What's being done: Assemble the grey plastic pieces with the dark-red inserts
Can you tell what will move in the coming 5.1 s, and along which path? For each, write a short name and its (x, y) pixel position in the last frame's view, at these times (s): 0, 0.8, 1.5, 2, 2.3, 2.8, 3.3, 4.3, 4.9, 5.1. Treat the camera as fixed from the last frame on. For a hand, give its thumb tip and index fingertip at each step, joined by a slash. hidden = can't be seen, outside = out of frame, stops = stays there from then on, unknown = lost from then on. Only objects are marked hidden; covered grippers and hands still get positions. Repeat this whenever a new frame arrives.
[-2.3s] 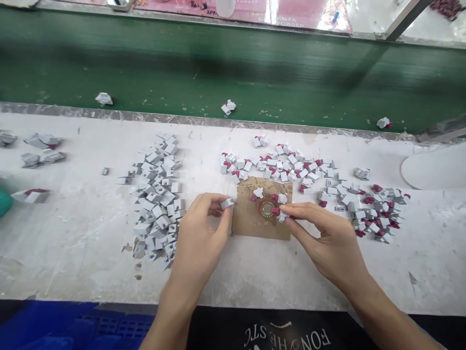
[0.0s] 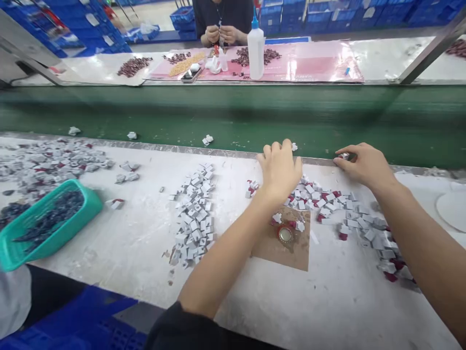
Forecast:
grey piece with dark-red insert: (294, 147) (207, 148) stops
grey piece with dark-red insert: (344, 156) (320, 235) (330, 245) (310, 240) (295, 238) (304, 232) (302, 233) (286, 144) (271, 146) (271, 146)
small grey plastic piece: hidden hidden (257, 227) (261, 230) (267, 231) (289, 227) (294, 230) (282, 147) (266, 147) (266, 147)
grey piece with dark-red insert: hidden hidden (419, 172) (419, 172) (419, 172) (419, 172) (419, 172) (362, 154) (333, 251) (337, 253)
left hand: (292, 160)/(291, 155) (218, 207)/(216, 209) (255, 229)/(255, 229) (260, 234)/(260, 228) (268, 235)/(270, 228) (294, 232)/(298, 223) (299, 234)/(303, 229) (283, 151)/(284, 146) (214, 202)/(215, 199) (219, 205)/(220, 203)
right hand: (334, 159)/(335, 158) (319, 238)/(316, 231) (336, 250)/(328, 241) (318, 245)/(310, 240) (301, 241)/(294, 237) (314, 231)/(310, 226) (307, 233)/(305, 229) (357, 160)/(355, 156) (334, 256)/(327, 250) (343, 257)/(334, 250)

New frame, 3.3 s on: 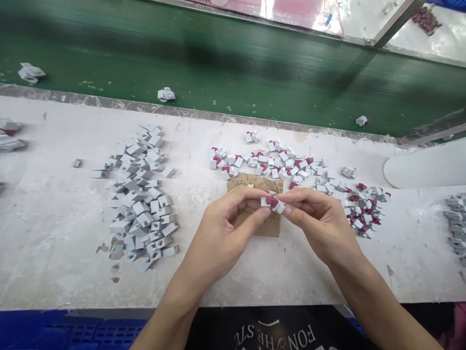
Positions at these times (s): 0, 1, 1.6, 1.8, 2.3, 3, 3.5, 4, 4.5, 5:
grey piece with dark-red insert: hidden (257, 95) outside stops
small grey plastic piece: hidden (253, 99) outside stops
grey piece with dark-red insert: (361, 121) (336, 116) (304, 219) (307, 220) (277, 208) (292, 204) (291, 206) (301, 173) (269, 106) (258, 108)
small grey plastic piece: hidden hidden (166, 172) (173, 176) (207, 200) (257, 200) (272, 200) (284, 173) hidden hidden
grey piece with dark-red insert: hidden hidden hidden (419, 123) (419, 123) (419, 123) (419, 123) (419, 123) (345, 122) (304, 160)
left hand: (270, 206)/(275, 200) (253, 114)/(255, 107) (163, 179)/(166, 175) (171, 182)/(173, 179) (205, 206)/(207, 202) (259, 204)/(257, 199) (272, 203)/(271, 199) (276, 177)/(279, 173) (260, 112)/(263, 103) (252, 112)/(253, 111)
right hand: (279, 203)/(277, 199) (328, 126)/(327, 122) (302, 222)/(296, 217) (309, 222)/(301, 217) (279, 214)/(270, 207) (288, 201)/(283, 192) (283, 204)/(279, 195) (295, 178)/(291, 157) (341, 122)/(337, 119) (296, 164)/(297, 160)

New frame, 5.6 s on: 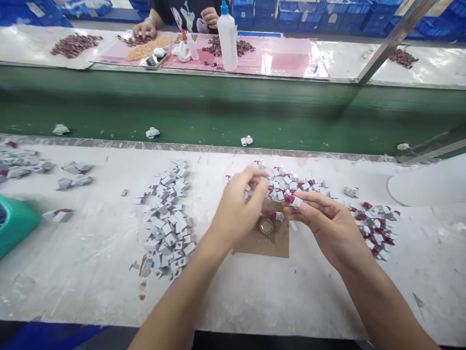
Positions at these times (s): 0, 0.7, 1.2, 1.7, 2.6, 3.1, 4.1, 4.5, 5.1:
grey piece with dark-red insert: (293, 200) (290, 235) (292, 231) (278, 229) (275, 229) (298, 218) (258, 187) (254, 187) hidden
small grey plastic piece: hidden hidden (226, 230) (232, 228) (236, 228) (278, 217) (246, 194) (243, 192) hidden
grey piece with dark-red insert: hidden (375, 150) (375, 150) (375, 150) (375, 150) (375, 150) (375, 150) (309, 139) (302, 233)
left hand: (264, 179)/(269, 177) (188, 232)/(176, 224) (223, 233)/(225, 230) (227, 227)/(235, 230) (239, 231)/(240, 225) (283, 222)/(285, 213) (254, 189)/(258, 190) (245, 195)/(253, 185) (193, 239)/(187, 237)
right hand: (296, 202)/(291, 197) (294, 242)/(290, 232) (295, 234)/(291, 228) (284, 232)/(277, 228) (283, 231)/(273, 230) (299, 217)/(292, 214) (308, 164)/(299, 153) (302, 143)/(297, 138) (302, 236)/(298, 232)

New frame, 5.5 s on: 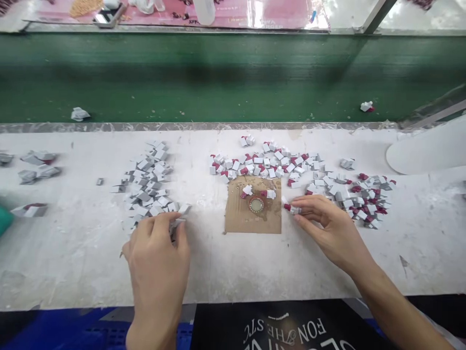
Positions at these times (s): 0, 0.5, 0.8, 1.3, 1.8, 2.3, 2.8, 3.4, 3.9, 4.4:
grey piece with dark-red insert: (292, 209) (290, 207) (293, 202) (261, 213) (262, 205) (269, 197) hidden (250, 151) (226, 131) (244, 104)
small grey plastic piece: hidden (177, 219) (207, 214) (214, 217) (235, 203) (256, 195) (263, 184) (243, 155) hidden hidden
grey piece with dark-red insert: (367, 107) (367, 107) (367, 107) (367, 107) (367, 107) (367, 107) (367, 107) (367, 107) (273, 100) (297, 156)
left hand: (179, 222)/(182, 217) (184, 217)/(184, 209) (207, 218)/(209, 209) (216, 219)/(218, 212) (247, 203)/(248, 194) (269, 197)/(274, 189) (271, 198)/(276, 191) (252, 169)/(253, 167) (229, 144)/(228, 141) (238, 109)/(239, 107)
right hand: (293, 211)/(289, 207) (294, 209)/(292, 209) (298, 210)/(290, 202) (277, 212)/(264, 211) (275, 204)/(269, 200) (277, 197)/(274, 192) (276, 198)/(269, 193) (272, 147)/(262, 142) (272, 111)/(264, 106) (292, 163)/(289, 161)

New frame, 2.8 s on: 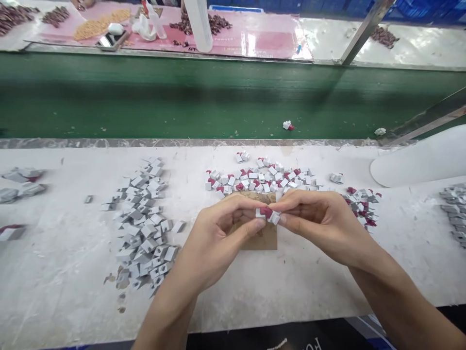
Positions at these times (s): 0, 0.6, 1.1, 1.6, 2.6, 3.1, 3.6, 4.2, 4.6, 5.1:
grey piece with dark-red insert: hidden (246, 175) (224, 151) (240, 123) (88, 139) stops
small grey plastic piece: (260, 213) (242, 183) hidden hidden (106, 125) stops
grey piece with dark-red insert: (288, 125) (288, 125) (268, 122) (292, 171) (289, 223) (263, 225) (254, 228) (257, 224) (255, 223) (236, 152)
small grey plastic piece: hidden hidden hidden hidden (164, 260) (198, 227) (206, 234) (246, 220) (248, 222) (232, 184)
grey piece with dark-red insert: (380, 131) (380, 131) (380, 131) (380, 131) (380, 131) (380, 131) (380, 131) (380, 131) (380, 131) (265, 133)
left hand: (268, 217)/(272, 210) (248, 187)/(249, 185) (226, 162)/(225, 160) (235, 128)/(236, 127) (178, 249)/(169, 241) (204, 232)/(203, 226) (207, 235)/(211, 229) (258, 218)/(259, 211) (260, 224)/(263, 217) (232, 163)/(232, 161)
right hand: (272, 217)/(265, 213) (267, 166)/(258, 160) (266, 131)/(259, 125) (286, 181)/(284, 178) (296, 229)/(292, 221) (274, 227)/(269, 220) (268, 229)/(259, 226) (271, 217)/(268, 210) (267, 224)/(259, 221) (264, 133)/(255, 126)

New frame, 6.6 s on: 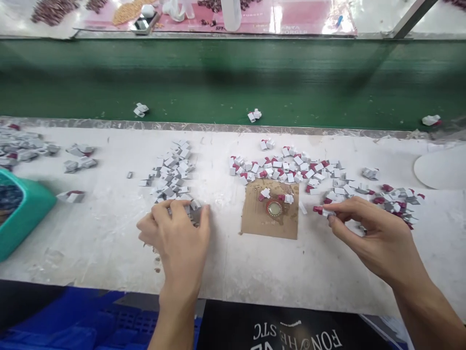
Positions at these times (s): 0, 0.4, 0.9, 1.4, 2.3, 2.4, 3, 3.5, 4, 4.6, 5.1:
grey piece with dark-red insert: (325, 212) (294, 206) (285, 210) (305, 199) (341, 192) hidden (316, 103) (299, 89) stops
small grey plastic piece: (195, 207) (208, 208) (233, 213) (275, 202) (312, 196) (320, 188) (303, 127) (293, 93) stops
grey piece with dark-red insert: (431, 121) (431, 121) (431, 121) (431, 121) (431, 121) (431, 121) (349, 112) (328, 207) (322, 221) (306, 209) (286, 211)
small grey plastic piece: hidden hidden hidden hidden hidden hidden hidden hidden (186, 212) (241, 204) (227, 210)
left hand: (201, 205)/(194, 204) (208, 208)/(207, 207) (231, 216)/(236, 209) (272, 205)/(271, 195) (290, 207)/(294, 203) (291, 203)/(296, 199) (303, 112)/(300, 112) (251, 183)/(252, 175) (185, 211)/(184, 209) (244, 202)/(239, 197) (232, 208)/(232, 211)
right hand: (330, 218)/(321, 213) (300, 212)/(293, 204) (294, 213)/(284, 210) (302, 198)/(297, 190) (298, 206)/(292, 198) (300, 202)/(292, 195) (331, 108)/(334, 104) (322, 213)/(316, 208) (321, 227)/(314, 220) (304, 214)/(301, 207) (293, 215)/(286, 213)

